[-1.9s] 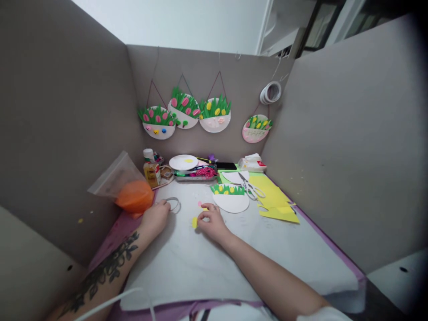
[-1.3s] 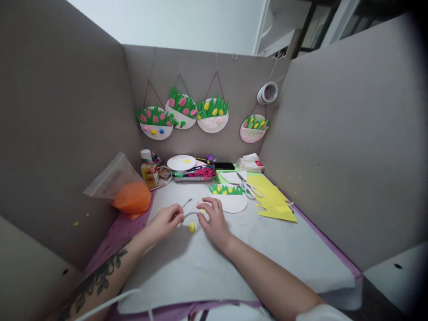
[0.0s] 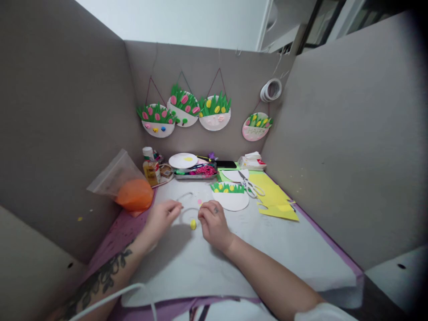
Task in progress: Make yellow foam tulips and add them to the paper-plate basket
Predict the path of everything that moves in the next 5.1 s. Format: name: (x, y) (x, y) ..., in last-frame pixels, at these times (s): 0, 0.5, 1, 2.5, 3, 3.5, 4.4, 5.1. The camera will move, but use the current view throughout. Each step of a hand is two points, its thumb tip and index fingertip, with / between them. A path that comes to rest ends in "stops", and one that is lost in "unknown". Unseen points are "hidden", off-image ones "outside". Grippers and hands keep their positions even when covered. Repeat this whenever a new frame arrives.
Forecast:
thin tape roll: (185, 202) (171, 206) stops
yellow foam tulip: (193, 225) (193, 225) (194, 214) stops
left hand: (180, 206)/(182, 209) (184, 222)/(186, 225) (191, 222)/(191, 225) (189, 217)/(192, 223) stops

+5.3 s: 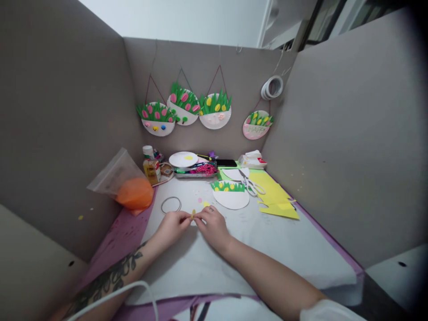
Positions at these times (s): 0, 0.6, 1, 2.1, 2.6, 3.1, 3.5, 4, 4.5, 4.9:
yellow foam tulip: (193, 214) (193, 215) (193, 215) (192, 212) (193, 211) (194, 212) (200, 207) (233, 187) (232, 184) (208, 187)
paper-plate basket with yellow tulips: (231, 194) (231, 194) (231, 194) (231, 194) (231, 194) (231, 194) (231, 194) (231, 194) (232, 189) (202, 201)
left hand: (191, 219)/(194, 224) (190, 221)/(193, 226) (190, 221)/(193, 226) (187, 216)/(188, 221) (190, 216)/(195, 220) (189, 215)/(190, 218) (189, 215)/(190, 219) (191, 217)/(192, 221) (192, 218)/(193, 222) (193, 215)/(192, 216)
right hand: (196, 217)/(192, 219) (196, 218)/(193, 220) (196, 218)/(193, 220) (205, 208)/(198, 205) (195, 215)/(193, 216) (198, 211)/(199, 212) (206, 204)/(206, 206) (235, 186)/(234, 185) (236, 184)/(234, 183) (210, 193)/(208, 192)

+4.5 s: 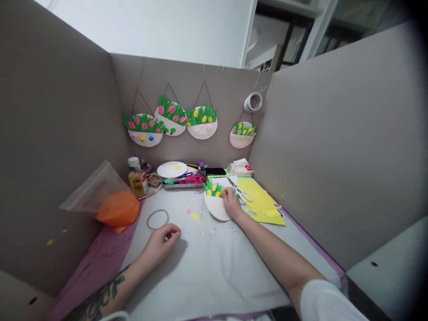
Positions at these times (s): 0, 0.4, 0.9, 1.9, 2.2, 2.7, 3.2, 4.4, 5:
yellow foam tulip: (221, 193) (196, 199) (208, 203) (205, 206) (206, 205) (205, 203) (205, 208) stops
paper-plate basket with yellow tulips: (219, 200) (187, 216) (189, 213) (190, 214) (195, 217) (196, 216) (191, 213) stops
left hand: (180, 233)/(180, 237) (180, 229)/(180, 230) (176, 224)/(170, 233) (177, 228)/(172, 235) (179, 235)/(172, 243) (180, 239)/(177, 244) (174, 221)/(169, 229) stops
right hand: (225, 193)/(223, 193) (198, 205)/(196, 205) (214, 199)/(213, 203) (208, 204)/(207, 206) (208, 204)/(206, 206) (205, 204)/(213, 189) (205, 207)/(212, 190) (205, 209)/(209, 192) (207, 206)/(210, 193)

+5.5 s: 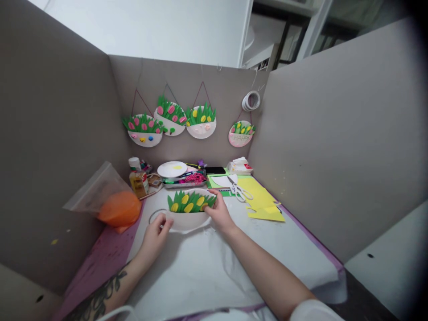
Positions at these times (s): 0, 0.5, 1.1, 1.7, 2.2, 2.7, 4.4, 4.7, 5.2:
yellow foam tulip: (204, 206) (206, 207) (205, 209) (203, 207) (203, 208) (203, 208) hidden (213, 190) (180, 184)
paper-plate basket with yellow tulips: (191, 210) (190, 211) (191, 211) (190, 211) (189, 211) (190, 210) hidden (203, 198) (173, 197)
left hand: (172, 220)/(166, 229) (172, 221)/(166, 229) (173, 221)/(166, 229) (171, 218)/(166, 226) (171, 218)/(166, 226) (172, 219)/(168, 226) (162, 223)/(163, 227) (171, 221)/(172, 218) (166, 214)/(168, 211)

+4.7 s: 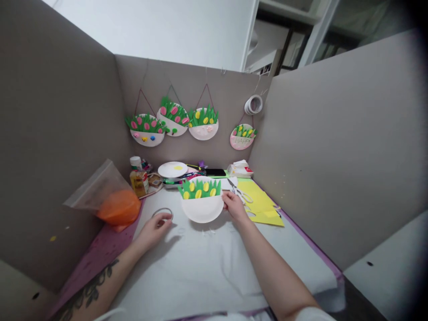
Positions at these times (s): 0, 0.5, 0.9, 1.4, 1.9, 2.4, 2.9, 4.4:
yellow foam tulip: (213, 192) (181, 185) (170, 180) (172, 180) (169, 180) (169, 182) (169, 182) (164, 180)
paper-plate basket with yellow tulips: (203, 199) (174, 197) (164, 192) (166, 193) (163, 192) (163, 193) (162, 193) (155, 192)
flat yellow foam piece: (196, 216) (196, 216) (196, 216) (195, 217) (193, 214) (189, 216) (190, 217) (156, 193)
left hand: (170, 221)/(171, 219) (165, 214)/(168, 211) (159, 210)/(159, 203) (159, 210)/(160, 205) (156, 210)/(156, 204) (156, 211)/(156, 205) (156, 210)/(156, 206) (142, 204)/(144, 201)
right hand: (222, 195)/(220, 198) (209, 206)/(205, 207) (205, 265)/(195, 235) (197, 218)/(196, 212) (197, 213)/(194, 210) (193, 216)/(190, 212) (192, 214)/(190, 209) (199, 217)/(203, 204)

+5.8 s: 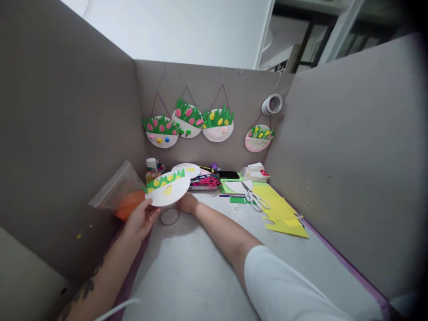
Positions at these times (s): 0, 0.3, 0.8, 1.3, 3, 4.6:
yellow foam tulip: (179, 177) (181, 178) (183, 183) (186, 186) (190, 189) (192, 190)
paper-plate basket with yellow tulips: (168, 189) (171, 190) (173, 194) (177, 196) (179, 199) (182, 199)
flat yellow foam piece: (168, 191) (171, 192) (173, 195) (177, 199) (180, 202) (182, 202)
left hand: (152, 200)/(154, 196) (155, 202)/(157, 198) (158, 204)/(160, 200) (162, 206)/(163, 203) (166, 209)/(167, 203) (168, 210)/(170, 205)
right hand: (176, 200)/(176, 195) (193, 201)/(202, 193) (192, 205)/(199, 194) (211, 210)/(218, 199) (241, 207)/(240, 199) (217, 224)/(221, 209)

